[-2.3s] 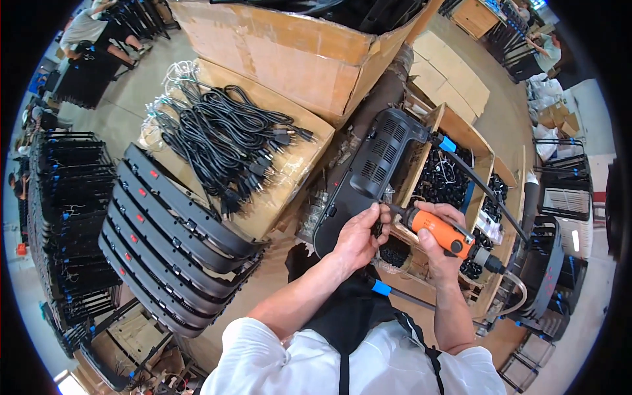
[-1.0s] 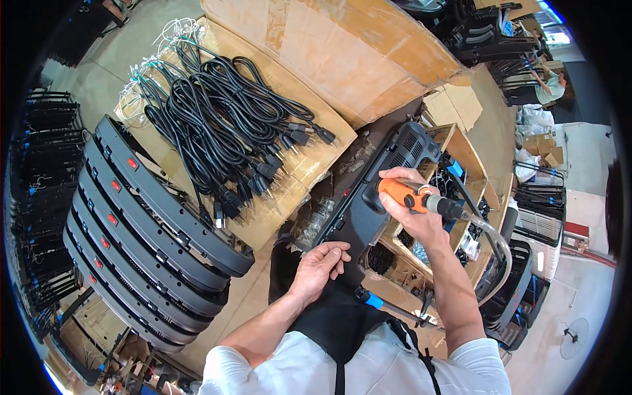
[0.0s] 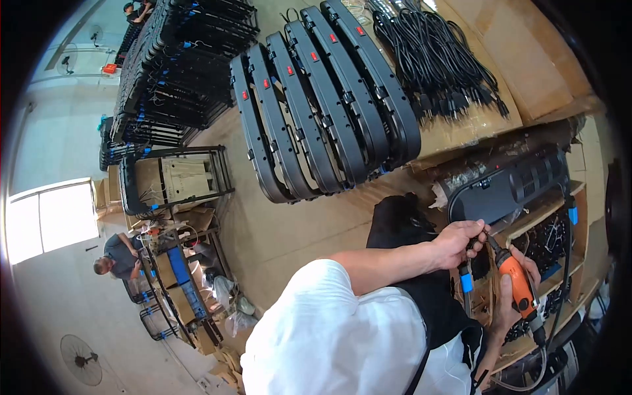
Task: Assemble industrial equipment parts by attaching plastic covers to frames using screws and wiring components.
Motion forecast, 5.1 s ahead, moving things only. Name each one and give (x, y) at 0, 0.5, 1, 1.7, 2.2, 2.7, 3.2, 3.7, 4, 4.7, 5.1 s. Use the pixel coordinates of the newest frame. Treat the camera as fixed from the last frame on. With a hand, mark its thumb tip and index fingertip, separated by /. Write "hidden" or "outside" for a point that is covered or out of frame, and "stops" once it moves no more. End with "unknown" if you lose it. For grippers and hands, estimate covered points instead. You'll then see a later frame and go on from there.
orange pneumatic screwdriver: (517, 284) (490, 323) (479, 306) (474, 291) (474, 299) (476, 288) (472, 265) (471, 262) (497, 263) (505, 240) (492, 222)
left hand: (481, 220)/(486, 230) (454, 269)/(460, 277) (431, 210)/(431, 217) (448, 243)/(446, 254) (454, 238)/(456, 248) (453, 233)/(458, 241) (446, 235)/(449, 247) (446, 232)/(443, 243) (459, 207)/(457, 222) (469, 195)/(477, 207) (464, 216)/(463, 227)
right hand: (506, 278)/(525, 258) (477, 313)/(500, 301) (467, 293)/(487, 282) (461, 281)/(472, 270) (460, 289)/(479, 273) (461, 279)/(480, 263) (455, 254)/(466, 244) (456, 253)/(468, 240) (479, 253)/(502, 234) (488, 228)/(505, 212) (476, 212)/(486, 199)

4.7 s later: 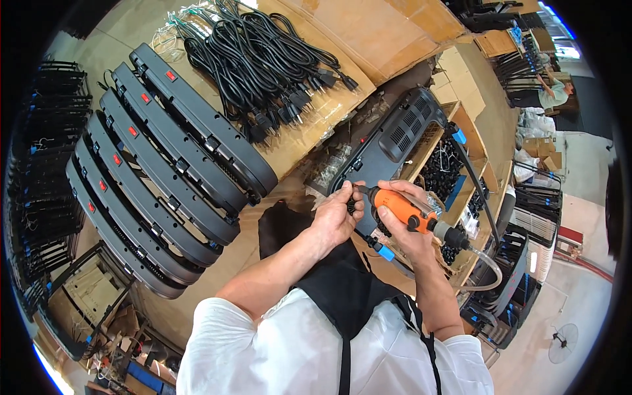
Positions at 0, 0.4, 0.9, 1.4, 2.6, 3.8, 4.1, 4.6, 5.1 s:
orange pneumatic screwdriver: (405, 211) (387, 202) (387, 194) (459, 199) (458, 126) (475, 136) (474, 132) (466, 116) (453, 108)
left hand: (347, 180)/(359, 187) (351, 204)/(356, 213) (342, 201)/(348, 213) (411, 154)/(417, 162) (431, 143)/(432, 151) (432, 111)/(441, 118) (433, 109)/(440, 116) (435, 115)/(443, 118) (430, 131)/(436, 134)
right hand: (382, 210)/(393, 186) (363, 201)/(367, 183) (361, 195)/(366, 176) (463, 190)/(471, 169) (466, 121)/(466, 114) (484, 124)/(484, 111) (482, 120)/(482, 107) (469, 104)/(471, 94) (455, 101)/(458, 91)

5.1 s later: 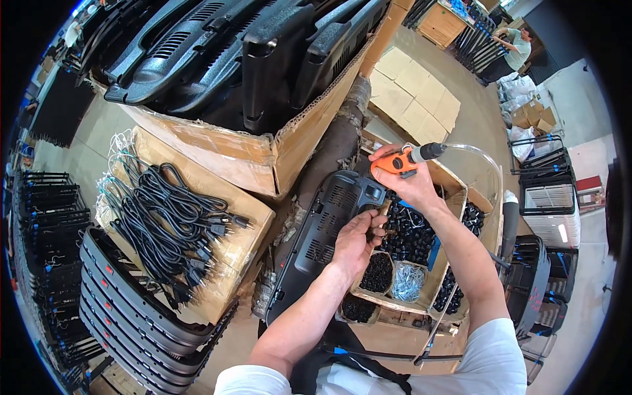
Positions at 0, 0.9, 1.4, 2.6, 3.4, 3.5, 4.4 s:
orange pneumatic screwdriver: (397, 162) (406, 193) (364, 178) (456, 394) (395, 320) stops
black metal frame with vented plastic cover: (318, 242) (318, 242) (318, 242) (318, 242) (314, 259) (297, 261) (299, 248)
left hand: (367, 214)/(376, 213) (336, 192)/(347, 193) (323, 189)/(335, 186) (368, 298)/(373, 296) (373, 343)/(349, 343) (367, 342)/(343, 341) (335, 343)/(339, 334)
right hand: (377, 173)/(380, 155) (384, 204)/(385, 171) (343, 187)/(346, 161) (444, 385)/(461, 365) (390, 323)/(384, 323) (368, 351)/(364, 355) (445, 205)/(451, 202)

